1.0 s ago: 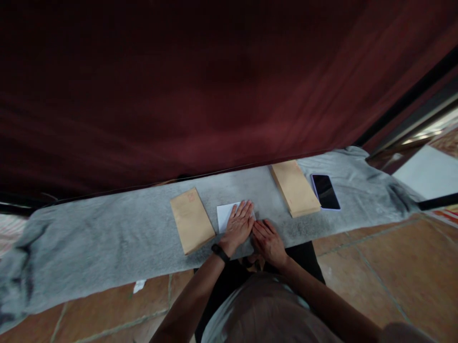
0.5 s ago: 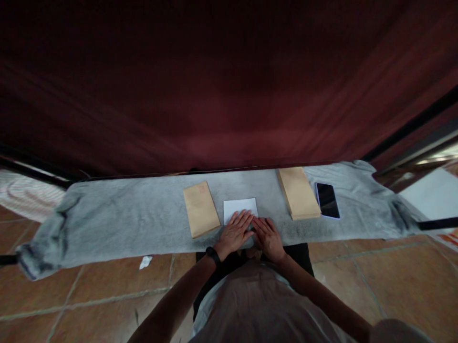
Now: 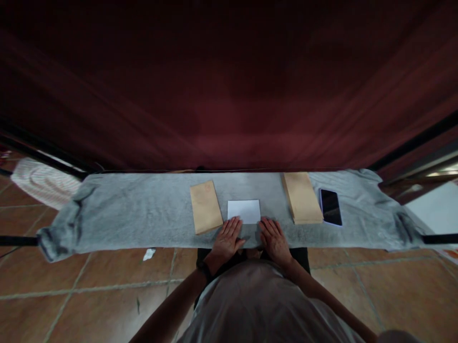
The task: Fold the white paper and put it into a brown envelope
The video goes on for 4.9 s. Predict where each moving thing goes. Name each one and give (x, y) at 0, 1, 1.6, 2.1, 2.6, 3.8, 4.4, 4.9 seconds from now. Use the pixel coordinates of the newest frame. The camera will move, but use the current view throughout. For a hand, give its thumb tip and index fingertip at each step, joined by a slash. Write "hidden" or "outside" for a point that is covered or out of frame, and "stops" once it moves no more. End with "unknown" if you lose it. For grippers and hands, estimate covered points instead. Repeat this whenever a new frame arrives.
folded white paper: (244, 212) (244, 212) (244, 212) (244, 212) (244, 212) (244, 212) (245, 207) (253, 199)
left hand: (244, 240)/(243, 222) (254, 233)/(255, 220) (257, 212)/(259, 202) (251, 226)/(249, 211) (244, 215)/(238, 203) (247, 232)/(249, 220) (241, 222)/(248, 218) (248, 213)/(246, 208)
right hand: (262, 235)/(258, 223) (258, 234)/(256, 220) (258, 233)/(256, 220) (258, 233)/(256, 221) (258, 234)/(255, 220) (256, 230)/(252, 219) (253, 225)/(249, 214) (258, 209)/(253, 211)

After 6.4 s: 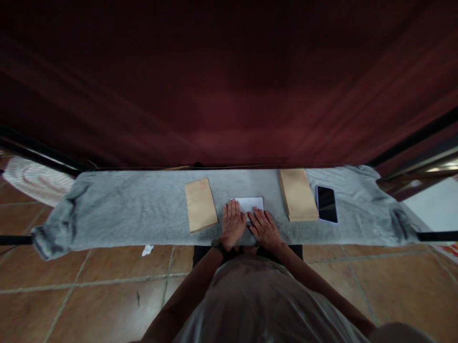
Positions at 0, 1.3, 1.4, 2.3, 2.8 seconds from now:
brown envelope: (201, 204) (201, 204) (201, 204) (207, 212) (211, 217)
left hand: (244, 215)/(238, 202) (245, 240)/(244, 221) (244, 240)/(243, 221) unknown
right hand: (251, 228)/(249, 215) (253, 232)/(250, 218) (256, 233)/(253, 219) (246, 233)/(242, 223) (229, 228)/(226, 224)

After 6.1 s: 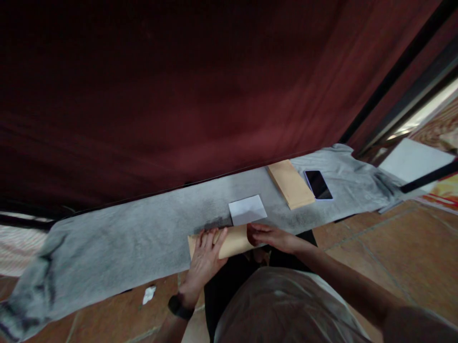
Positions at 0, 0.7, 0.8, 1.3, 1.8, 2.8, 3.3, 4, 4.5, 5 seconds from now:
folded white paper: (248, 211) (246, 210) (246, 210) (245, 214) (245, 220) (247, 211) (248, 211) hidden hidden hidden
brown envelope: (222, 243) (207, 239) (207, 239) (207, 237) (206, 236) (226, 230) (228, 230) (234, 208) (240, 206) (239, 207)
left hand: (222, 252)/(226, 229) (211, 246)/(204, 223) (212, 247)/(204, 222) (214, 246)/(203, 222) (214, 243)/(203, 221) (232, 243)/(226, 217) (234, 242)/(229, 216) (236, 229)/(234, 224) (242, 228)/(232, 220) (245, 229)/(233, 217)
right hand: (251, 235)/(247, 229) (257, 210)/(260, 204) (258, 210)/(258, 206) (258, 213)/(258, 213) (263, 215)/(258, 215) (249, 219)/(247, 223) (252, 221)/(248, 217) (253, 218)/(252, 214) (254, 219)/(253, 217) (254, 221)/(254, 220)

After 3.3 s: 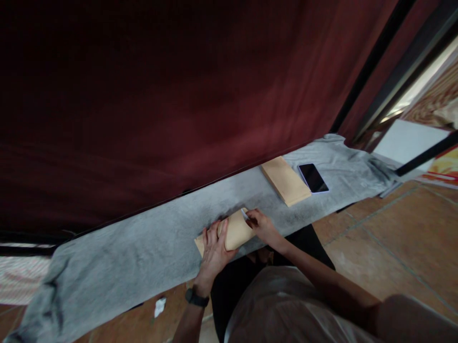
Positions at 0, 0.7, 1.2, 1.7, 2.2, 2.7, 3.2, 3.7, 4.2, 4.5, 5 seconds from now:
brown envelope: (225, 235) (229, 213) (235, 211) (235, 211) (231, 212) stops
left hand: (234, 246)/(226, 221) (234, 234)/(232, 229) (239, 231)/(230, 224) (244, 232)/(231, 221) (238, 238)/(231, 227) (234, 198)/(230, 189) (242, 210)/(241, 199) (250, 234)/(249, 218) (242, 243)/(245, 234) (239, 238)/(243, 230) (239, 243)/(243, 233)
right hand: (249, 223)/(245, 220) (250, 220)/(249, 216) (251, 222)/(250, 219) (251, 223)/(252, 222) (254, 226)/(247, 219) (252, 228)/(245, 222) (252, 228)/(246, 222) (256, 228)/(247, 222) (254, 231)/(249, 225) (255, 226)/(249, 221) (253, 242)/(244, 231)

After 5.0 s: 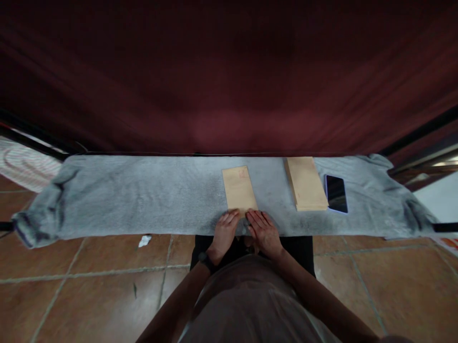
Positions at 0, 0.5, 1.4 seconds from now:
left hand: (235, 223)/(242, 216) (252, 233)/(253, 215) (232, 218)/(229, 206)

